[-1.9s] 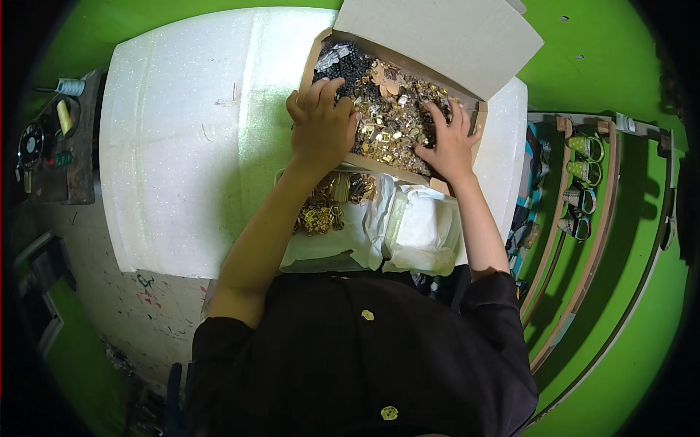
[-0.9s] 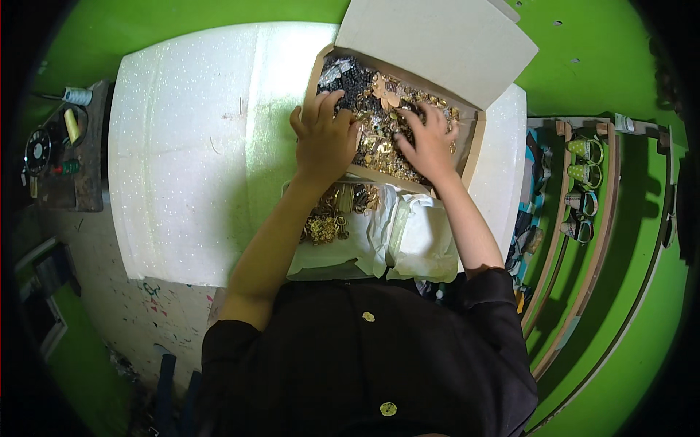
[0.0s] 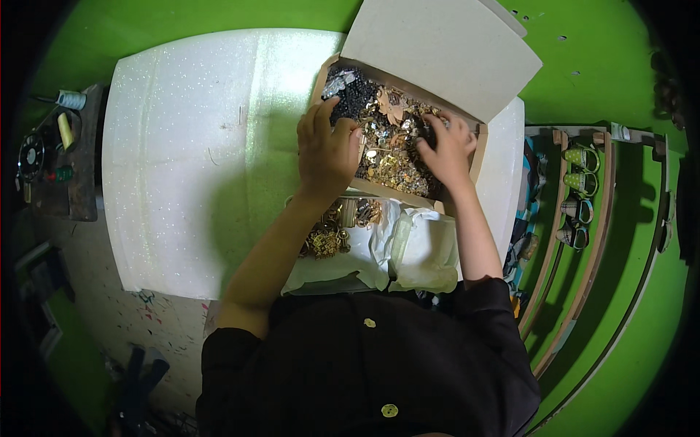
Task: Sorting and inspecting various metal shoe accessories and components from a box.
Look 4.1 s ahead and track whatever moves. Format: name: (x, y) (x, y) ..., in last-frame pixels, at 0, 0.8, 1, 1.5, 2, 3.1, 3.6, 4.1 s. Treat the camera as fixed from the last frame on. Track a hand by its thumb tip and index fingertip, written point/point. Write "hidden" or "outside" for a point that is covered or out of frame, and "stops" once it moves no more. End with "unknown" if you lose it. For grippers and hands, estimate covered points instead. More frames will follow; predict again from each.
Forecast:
tan flower-shaped ornament: (389, 106) (387, 107) (398, 124) (440, 128) stops
small gold buckle: hidden hidden hidden (333, 138) (324, 142) (345, 136) (344, 154) (319, 238)
small gold metal piece: hidden hidden hidden hidden hidden hidden (414, 158) (358, 234)
left hand: (357, 134)/(352, 128) (362, 153)/(357, 155) (363, 153)/(359, 155) (338, 145)/(332, 138) (329, 149)/(325, 144) (344, 141)/(340, 138) (339, 167)/(334, 162) (321, 247)/(315, 242)
right hand: (422, 145)/(428, 121) (385, 133)/(400, 108) (402, 142)/(410, 127) (365, 133)/(381, 98) (364, 137)/(364, 116) (395, 112)/(399, 102) (410, 166)/(410, 160) (358, 243)/(359, 239)

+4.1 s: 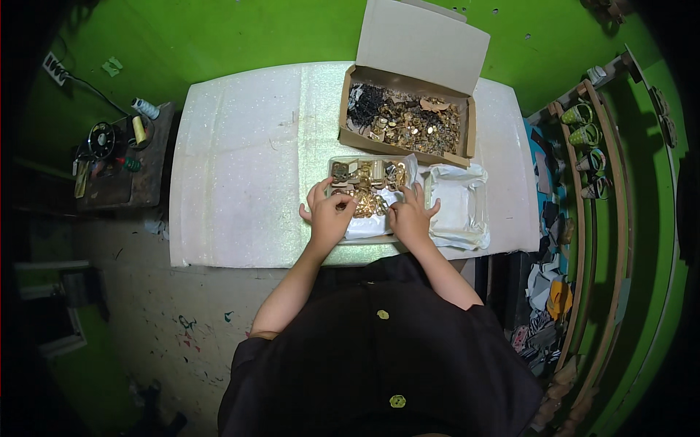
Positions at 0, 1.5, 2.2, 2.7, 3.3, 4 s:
small gold buckle: (355, 199) (347, 176) hidden hidden hidden hidden
small gold metal piece: (390, 206) (393, 180) hidden hidden hidden hidden
gold chain ornament: hidden hidden hidden hidden (381, 133) (387, 146)
left hand: (357, 205)/(352, 205) (347, 185)/(340, 167) (363, 156)/(360, 139) (358, 161)/(361, 143) (358, 159)/(362, 141) (385, 161)/(379, 156)
right hand: (391, 214)/(392, 212) (400, 188)/(398, 181) (399, 129)/(387, 119) (400, 134)/(392, 128) (387, 139)/(383, 132) (396, 143)/(395, 142)

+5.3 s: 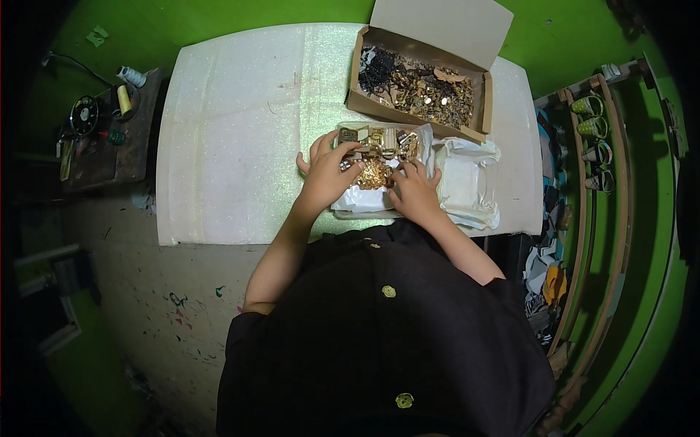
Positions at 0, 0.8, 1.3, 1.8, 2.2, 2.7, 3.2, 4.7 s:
small gold ornament: hidden hidden hidden hidden hidden (399, 90) (385, 175) (387, 168)
small metal buckle: hidden hidden hidden (431, 102) (435, 99) (430, 99) (433, 128) (398, 166)
left hand: (361, 169)/(357, 149) (384, 116)/(385, 96) (376, 96)/(377, 75) (386, 91)/(389, 78) (387, 85)/(387, 81) (399, 98)/(390, 93) (384, 185)/(376, 179) (391, 174)/(385, 171)
right hand: (395, 193)/(395, 180) (432, 135)/(426, 108) (408, 112)/(401, 101) (431, 106)/(433, 105) (435, 106)/(435, 103) (430, 107)/(431, 103) (434, 133)/(437, 129) (399, 185)/(406, 165)

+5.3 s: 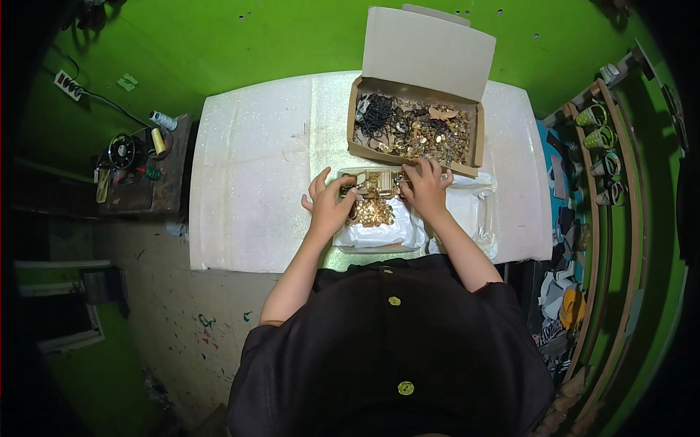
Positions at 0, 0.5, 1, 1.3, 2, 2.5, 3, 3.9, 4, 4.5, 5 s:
right hand: (404, 188)/(407, 171) (412, 180)/(414, 167) (426, 144)/(418, 138) (418, 149)/(410, 145) (419, 148)/(417, 139) (417, 150)/(412, 139) (427, 154)/(422, 139) (436, 144)/(435, 137) (431, 141)/(430, 134) (419, 145)/(421, 139) (428, 158)/(442, 158)

